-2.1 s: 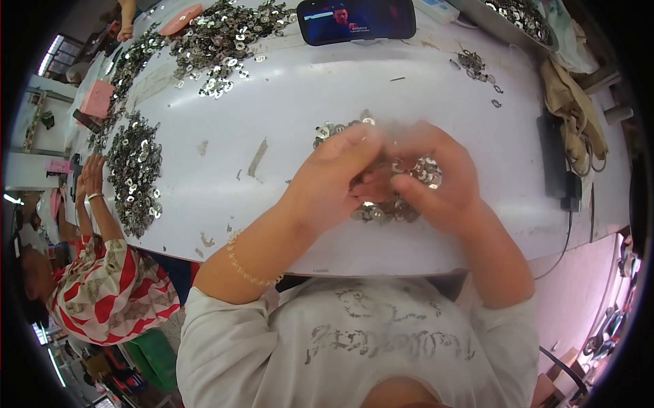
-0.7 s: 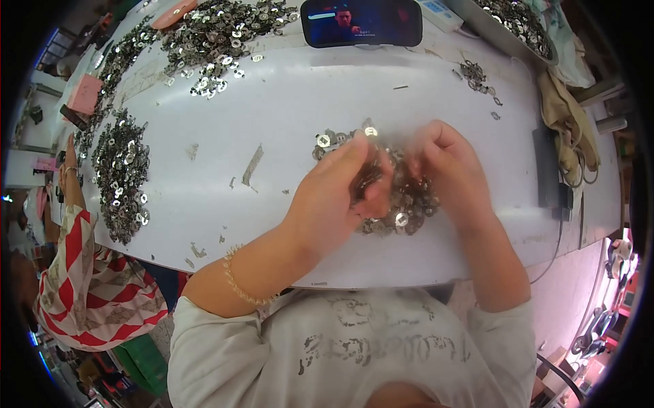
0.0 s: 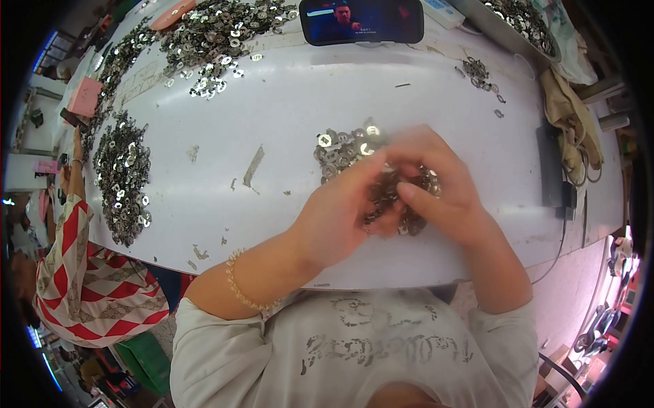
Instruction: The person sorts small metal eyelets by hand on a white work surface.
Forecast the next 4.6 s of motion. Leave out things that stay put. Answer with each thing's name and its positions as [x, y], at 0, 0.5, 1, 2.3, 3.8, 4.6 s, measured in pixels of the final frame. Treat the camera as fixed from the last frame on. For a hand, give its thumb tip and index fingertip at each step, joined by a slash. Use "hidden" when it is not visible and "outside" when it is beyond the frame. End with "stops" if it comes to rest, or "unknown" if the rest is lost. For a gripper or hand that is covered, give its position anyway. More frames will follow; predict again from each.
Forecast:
handful of silver metal eyelets: [381, 197] [386, 208] [388, 209] [384, 205] [378, 207] [378, 208]
left hand: [377, 156]/[409, 168] [397, 164]/[416, 194] [394, 159]/[419, 193] [391, 167]/[415, 193] [384, 155]/[417, 184] [391, 159]/[418, 184]
right hand: [403, 186]/[389, 159] [405, 180]/[403, 173] [408, 177]/[411, 174] [452, 127]/[437, 143] [401, 184]/[400, 163] [401, 182]/[406, 175]

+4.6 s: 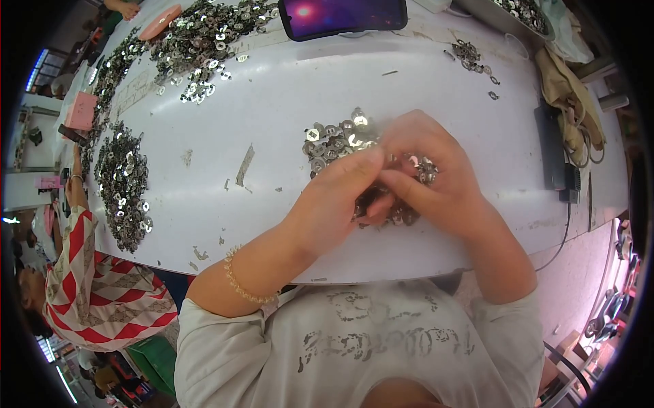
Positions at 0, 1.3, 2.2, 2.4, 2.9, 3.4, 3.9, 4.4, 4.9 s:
handful of silver metal eyelets: [367, 199] [362, 197] [350, 171] [341, 160] [334, 146] hidden hidden hidden hidden
left hand: [376, 148]/[408, 172] [355, 136]/[395, 160] [328, 125]/[369, 136] [307, 116]/[353, 124] [284, 106]/[336, 105] [368, 150]/[413, 157] outside outside/[504, 389] outside/[501, 383]
right hand: [389, 171]/[394, 164] [389, 178]/[387, 173] [402, 152]/[402, 148] [404, 150]/[403, 143] [408, 131]/[407, 127] [422, 97]/[419, 99] [432, 90]/[430, 92] [441, 131]/[447, 128] [462, 142]/[469, 141]

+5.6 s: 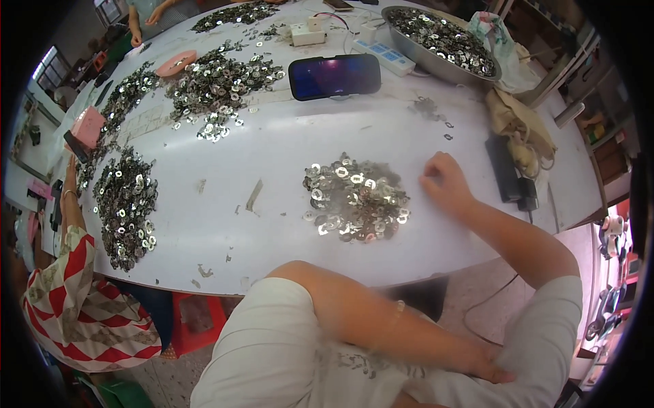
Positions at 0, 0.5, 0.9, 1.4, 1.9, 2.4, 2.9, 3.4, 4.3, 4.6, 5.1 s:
left hand: [511, 380]/[521, 370] [509, 382]/[526, 356] [500, 391]/[521, 359] [499, 392]/[515, 362] [507, 391]/[523, 345] [513, 406]/[523, 382] outside/[497, 398] outside [251, 117]/[219, 92] [237, 108]/[219, 92] [220, 106]/[210, 97]
right hand: [425, 178]/[432, 176] [425, 179]/[433, 175] [425, 179]/[434, 175] [424, 179]/[433, 176] [425, 179]/[433, 175] [424, 180]/[432, 177] [424, 179]/[432, 176] [424, 177]/[432, 173] [460, 172]/[462, 172] [464, 177]/[465, 179] [449, 176]/[452, 175]

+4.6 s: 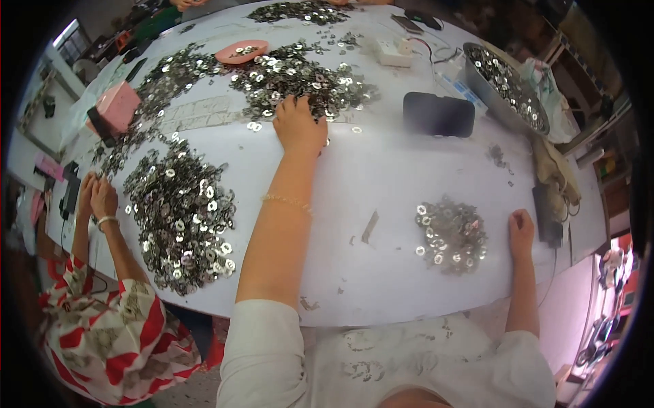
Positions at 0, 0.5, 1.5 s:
small bunch of silver metal eyelets: [302, 114] [287, 116] [295, 140]
left hand: [323, 121]/[304, 98] [307, 115]/[296, 102] [309, 151]/[292, 132]
right hand: [513, 218]/[513, 220] [505, 217]/[507, 217] [474, 201]/[478, 193]

